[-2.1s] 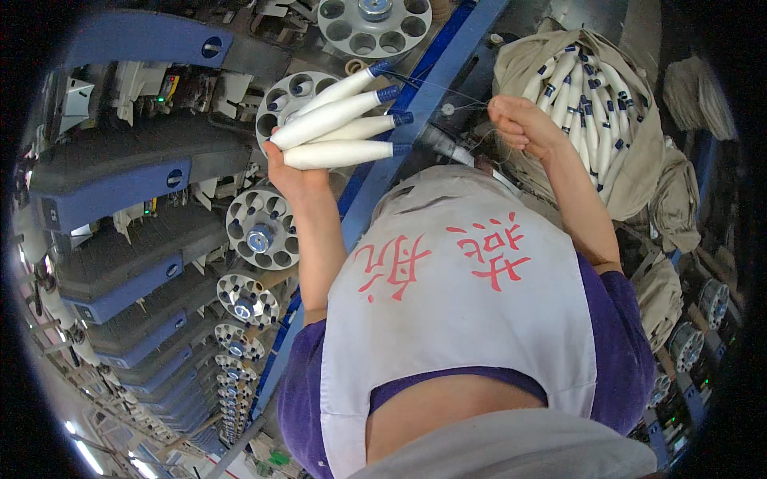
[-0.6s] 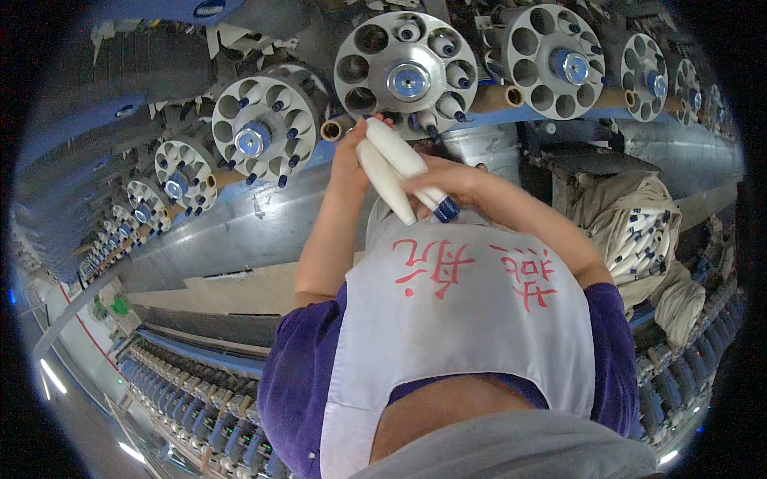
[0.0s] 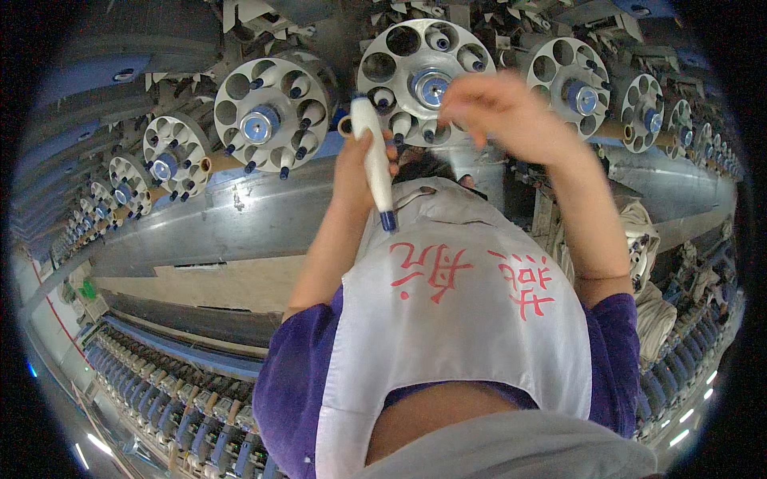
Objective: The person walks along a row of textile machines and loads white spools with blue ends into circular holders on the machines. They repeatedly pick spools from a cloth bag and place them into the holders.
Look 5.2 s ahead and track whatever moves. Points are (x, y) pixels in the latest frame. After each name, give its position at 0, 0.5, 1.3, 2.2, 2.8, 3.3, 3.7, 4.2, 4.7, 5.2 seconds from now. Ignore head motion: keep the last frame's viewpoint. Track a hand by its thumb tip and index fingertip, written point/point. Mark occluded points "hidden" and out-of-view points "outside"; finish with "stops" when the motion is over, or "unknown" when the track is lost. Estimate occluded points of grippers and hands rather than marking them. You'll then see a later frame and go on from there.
bunch of white spools with blue ends: (375, 162) (422, 126) hidden hidden hidden hidden hidden hidden hidden hidden
bunch of white spools with blue ends: hidden hidden (579, 234) (617, 245) (637, 250) (658, 252) (681, 228) (676, 164) (667, 157) (658, 145)
left hand: (364, 131)/(377, 126) (405, 108)/(404, 110) (616, 225)/(617, 216) (629, 253)/(633, 243) (648, 258)/(646, 256) (667, 242)/(661, 235) (690, 185)/(687, 188) (689, 136)/(681, 130) (684, 124)/(678, 120) (674, 107)/(665, 103)
right hand: (451, 102)/(448, 114) (580, 89)/(584, 77) (568, 259)/(572, 252) (601, 257)/(605, 255) (622, 255)/(630, 243) (630, 242)/(631, 240) (688, 235)/(694, 225) (683, 170)/(676, 154) (694, 230)/(690, 232) (669, 208)/(666, 203)

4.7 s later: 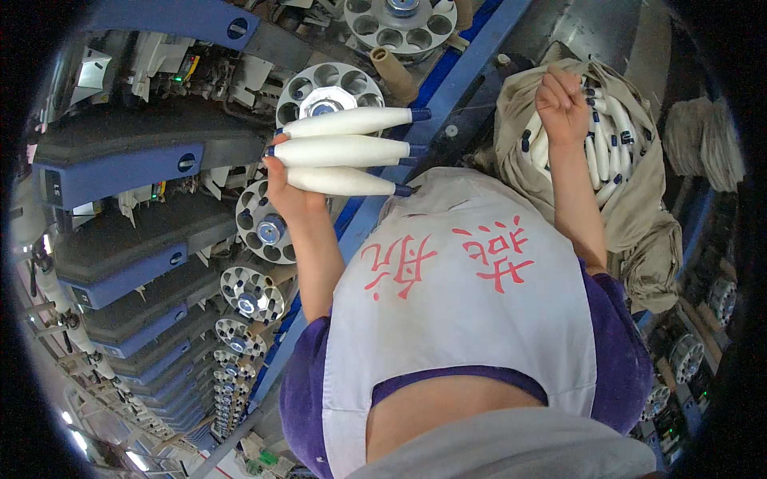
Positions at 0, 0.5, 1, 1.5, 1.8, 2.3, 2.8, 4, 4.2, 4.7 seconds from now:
bunch of white spools with blue ends: (345, 151) (335, 156) (358, 149) (381, 156) (331, 181) (302, 239) (305, 224) (306, 269) (310, 259) (293, 239)
left hand: (261, 160)/(282, 137) (255, 163)/(275, 143) (281, 142)/(302, 126) (310, 166)/(328, 148) (267, 207)/(280, 184) (242, 240)/(257, 221) (249, 239)/(259, 220) (292, 263)/(297, 258) (290, 260)/(297, 256) (275, 263)/(285, 252)
right hand: (561, 69)/(558, 84) (473, 132)/(466, 133) (441, 172)/(448, 184) (418, 197)/(424, 177) (548, 131)/(548, 145) (309, 239)/(306, 243) (502, 176)/(509, 196) (320, 256)/(316, 274) (319, 243)/(316, 260) (233, 236)/(231, 234)

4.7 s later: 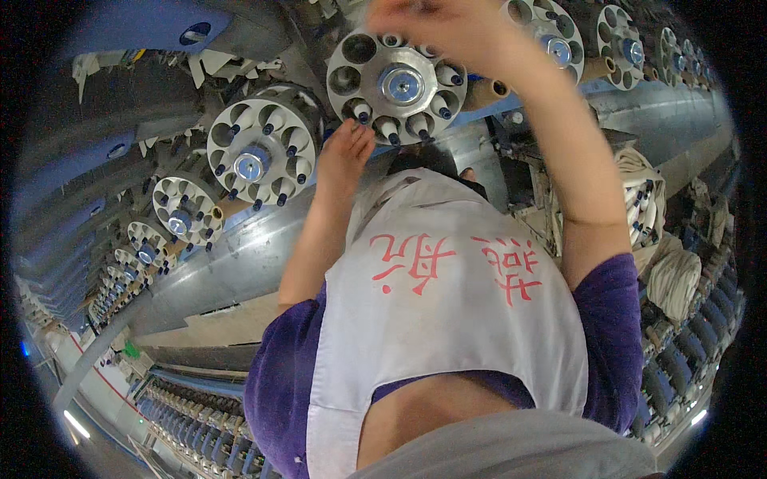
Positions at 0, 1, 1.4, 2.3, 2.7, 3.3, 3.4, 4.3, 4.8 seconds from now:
bunch of white spools with blue ends: hidden hidden hidden (604, 228) (634, 226) (644, 214) (641, 217) (697, 148) (686, 128)
beige cloth bag of spools: (633, 206) (644, 223) (654, 213) (696, 215) stops
left hand: (339, 128)/(350, 122) (591, 194)/(606, 186) (575, 175)/(579, 174) (583, 219)/(590, 214) (636, 219)/(644, 213) (642, 224)/(656, 229) (645, 223)/(659, 225) (676, 95)/(686, 100) (693, 91)/(688, 90)
right hand: (410, 57)/(405, 52) (567, 260)/(579, 247) (575, 240)/(580, 232) (611, 230)/(619, 230) (633, 223)/(635, 226) (645, 202)/(638, 196) (641, 202)/(635, 198) (703, 169)/(717, 177) (711, 111)/(695, 89)

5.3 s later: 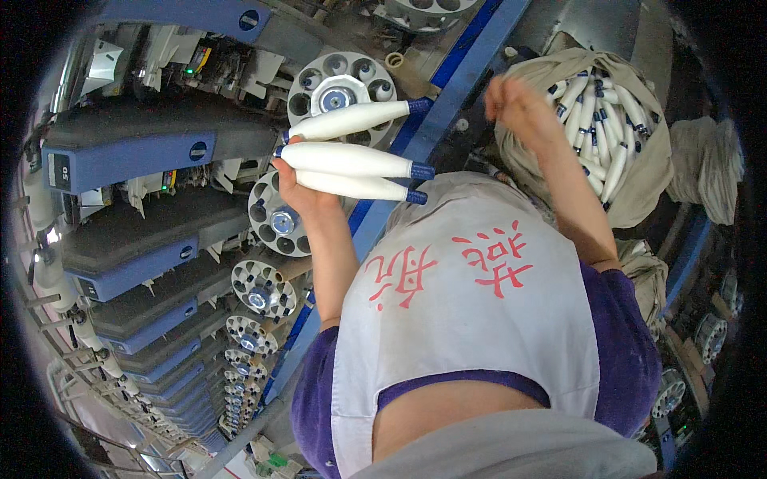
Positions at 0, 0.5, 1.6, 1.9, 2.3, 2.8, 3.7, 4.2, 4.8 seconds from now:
bunch of white spools with blue ends: (351, 156) (361, 172) (357, 160) (369, 146) (348, 151) (363, 146) (381, 149) (369, 140) (381, 158)
left hand: (269, 162)/(296, 137) (296, 165)/(321, 139) (282, 154)/(304, 135) (315, 139)/(330, 122) (270, 151)/(291, 131) (294, 132)/(316, 116) (311, 132)/(335, 120) (295, 138)/(317, 119) (305, 141)/(329, 124)
right hand: (510, 79)/(509, 97) (371, 147)/(377, 153) (510, 114)/(506, 124) (397, 141)/(402, 126) (542, 118)/(544, 129) (424, 169)/(404, 148) (435, 181)/(445, 195) (531, 134)/(516, 136) (436, 187)/(439, 208)

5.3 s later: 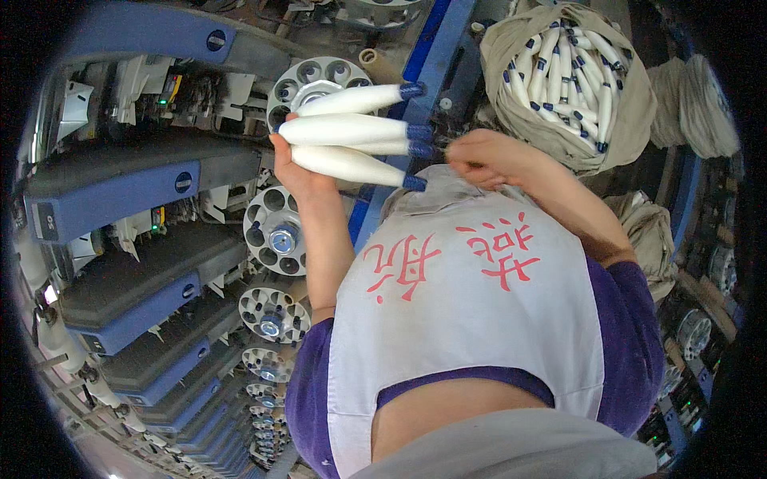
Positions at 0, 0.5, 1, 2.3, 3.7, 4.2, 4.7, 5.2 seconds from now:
bunch of white spools with blue ends: (350, 133) (358, 110) (366, 130) (294, 247) (363, 244) (359, 244) (356, 243) (320, 242)
left hand: (269, 137)/(291, 116) (291, 120)/(313, 101) (289, 151)/(308, 125) (255, 281)/(258, 258) (346, 245)/(363, 237) (363, 249)/(368, 240) (375, 254)/(366, 246) (309, 256)/(326, 245)
right hand: (461, 153)/(469, 169) (387, 158)/(391, 130) (498, 104)/(487, 107) (459, 59)/(456, 67) (314, 197)/(327, 220) (361, 235)/(384, 237) (357, 228)/(367, 226) (340, 262)/(341, 260)

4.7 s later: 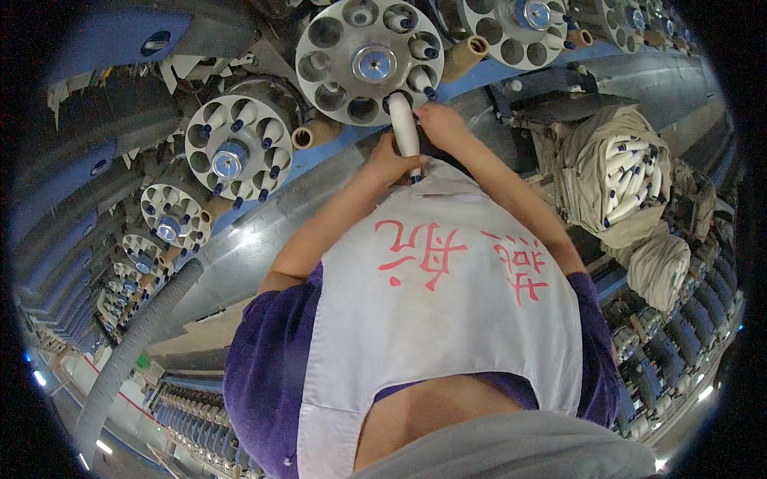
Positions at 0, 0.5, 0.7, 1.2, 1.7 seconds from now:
bunch of white spools with blue ends: (404, 129) (399, 102) (399, 102) (399, 102) hidden
left hand: (426, 157)/(407, 140) (384, 106)/(395, 109) (296, 57)/(337, 36) (380, 79)/(371, 54) outside
right hand: (413, 116)/(420, 122) (434, 144)/(431, 141) (445, 91)/(425, 64) outside (618, 184)/(618, 182)

